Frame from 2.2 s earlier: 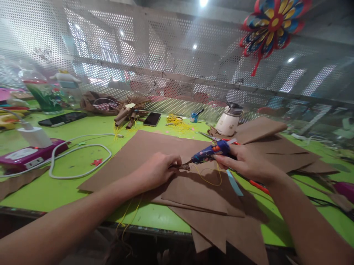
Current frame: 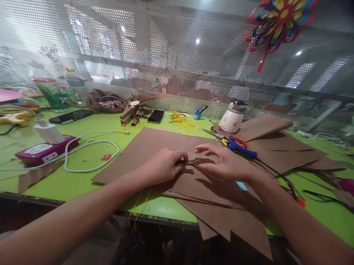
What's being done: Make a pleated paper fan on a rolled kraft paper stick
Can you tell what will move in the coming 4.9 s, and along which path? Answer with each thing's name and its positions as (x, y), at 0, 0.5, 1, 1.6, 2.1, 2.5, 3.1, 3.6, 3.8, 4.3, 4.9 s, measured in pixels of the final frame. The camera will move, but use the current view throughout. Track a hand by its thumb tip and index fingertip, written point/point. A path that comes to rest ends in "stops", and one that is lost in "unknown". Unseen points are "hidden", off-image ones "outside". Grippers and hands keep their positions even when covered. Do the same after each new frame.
small kraft paper sheet for rolling: (202, 183) (202, 183) (198, 181) (197, 171) (193, 172) (193, 172) (189, 173) (193, 176) (194, 175) (195, 174) (201, 174)
thin brown paper stick with yellow string: (186, 163) (186, 162) (185, 161) (181, 175) (174, 182) (173, 183) hidden hidden hidden (176, 181) (177, 180)
left hand: (185, 166)/(186, 165) (184, 165)/(187, 164) (185, 165)/(186, 163) (178, 176)/(180, 178) (171, 181)/(171, 184) (169, 183)/(171, 188) (175, 183)/(172, 186) (174, 183)/(173, 187) (174, 183)/(172, 186) stops
right hand: (202, 165)/(196, 150) (208, 164)/(212, 170) (208, 208)/(204, 194) (209, 192)/(208, 198) (196, 192)/(198, 197) (197, 186)/(199, 192) (194, 181)/(200, 191) (217, 190)/(215, 195) (205, 179)/(198, 175) (214, 185)/(214, 190) (238, 190)/(231, 186)

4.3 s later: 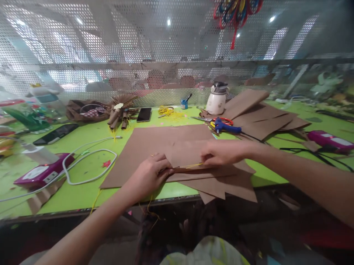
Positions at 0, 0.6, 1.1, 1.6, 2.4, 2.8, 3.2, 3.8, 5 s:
left hand: (173, 170)/(170, 174) (173, 169)/(170, 173) (174, 167)/(171, 173) (173, 165)/(173, 162) (176, 169)/(172, 170) (176, 166)/(174, 169) (175, 163)/(176, 164) (175, 158)/(178, 160) (176, 162)/(177, 163)
right hand: (207, 163)/(208, 167) (225, 161)/(220, 160) (200, 168)/(202, 172) (200, 164)/(200, 169) (204, 165)/(203, 168) (206, 165)/(207, 170) (205, 161)/(206, 165) (205, 158)/(199, 159) (204, 159)/(204, 163)

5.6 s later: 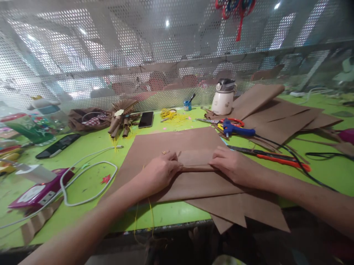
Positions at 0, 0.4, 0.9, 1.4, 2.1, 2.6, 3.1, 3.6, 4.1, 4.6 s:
small kraft paper sheet for rolling: (195, 163) (196, 163) (196, 161) (196, 160) (193, 159) (194, 157) (192, 157) (189, 157) (188, 155) (185, 153)
left hand: (183, 168)/(180, 173) (182, 167)/(185, 167) (183, 168)/(183, 169) (181, 166)/(184, 166) (180, 161)/(181, 164) (178, 159)/(174, 166) (178, 160)/(176, 164) (176, 158)/(175, 161) stops
right hand: (216, 165)/(213, 170) (217, 169)/(213, 169) (215, 162)/(211, 165) (215, 160)/(212, 161) (213, 156)/(211, 158) (211, 153)/(213, 156) (210, 158)/(211, 159) (203, 157)/(206, 160) (198, 158)/(200, 156) (198, 156)/(201, 156)

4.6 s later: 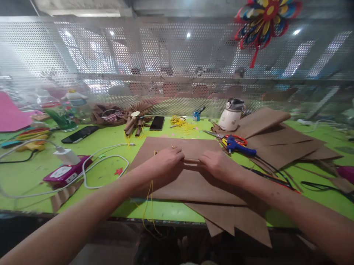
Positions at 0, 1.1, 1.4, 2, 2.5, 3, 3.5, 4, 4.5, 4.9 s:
small kraft paper sheet for rolling: (190, 160) (178, 147) (180, 145) (185, 148) (185, 152) (184, 156) (186, 155) (189, 151) (190, 153) (187, 154)
left hand: (181, 162)/(181, 164) (192, 150)/(190, 153) (189, 146)/(188, 149) (187, 142)/(188, 145) (186, 142)/(189, 144) (180, 142)/(184, 144) (182, 143)/(188, 144) (188, 144)/(194, 146) (191, 146)/(191, 153) (187, 146)/(189, 151)
right hand: (201, 165)/(203, 165) (199, 163)/(193, 156) (199, 166)/(191, 152) (195, 157)/(196, 162) (186, 169)/(189, 174) (187, 175)/(187, 180) (186, 173)/(190, 180) (188, 170)/(188, 176) (188, 171)/(190, 178) (187, 172)/(189, 179)

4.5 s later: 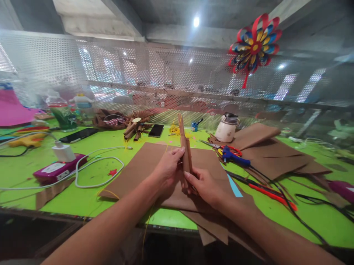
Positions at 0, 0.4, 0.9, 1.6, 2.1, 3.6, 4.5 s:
blue hot glue gun: (232, 157) (232, 157) (229, 154) (240, 135) (216, 145) (219, 149) (220, 145)
left hand: (188, 149)/(187, 156) (184, 150)/(186, 154) (181, 148)/(183, 152) (183, 148)/(184, 152) (188, 150)/(190, 154) (187, 151)/(192, 153) (189, 153)/(194, 155)
right hand: (183, 173)/(185, 181) (182, 175)/(183, 183) (224, 147)/(222, 150) (233, 140)/(230, 144) (216, 144)/(211, 151) (218, 150)/(215, 157) (220, 146)/(217, 153)

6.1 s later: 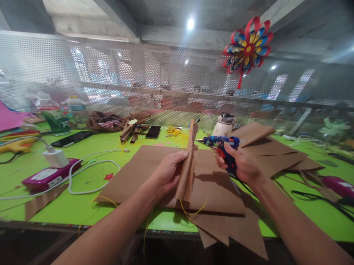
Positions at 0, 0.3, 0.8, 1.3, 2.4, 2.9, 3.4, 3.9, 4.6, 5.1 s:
blue hot glue gun: (223, 144) (221, 145) (220, 147) (221, 144) (218, 151) (217, 155) stops
left hand: (190, 156)/(194, 155) (189, 156)/(193, 155) (187, 155)/(192, 154) (189, 157)/(194, 158) (186, 155)/(191, 154) (185, 154)/(191, 153) stops
right hand: (223, 145)/(218, 152) (221, 146)/(216, 151) (221, 149)/(217, 155) (221, 146)/(216, 151) (218, 153)/(213, 159) (216, 159)/(213, 167) (215, 160)/(211, 167) (215, 160)/(212, 170) (215, 162)/(217, 174) (215, 161)/(216, 171)

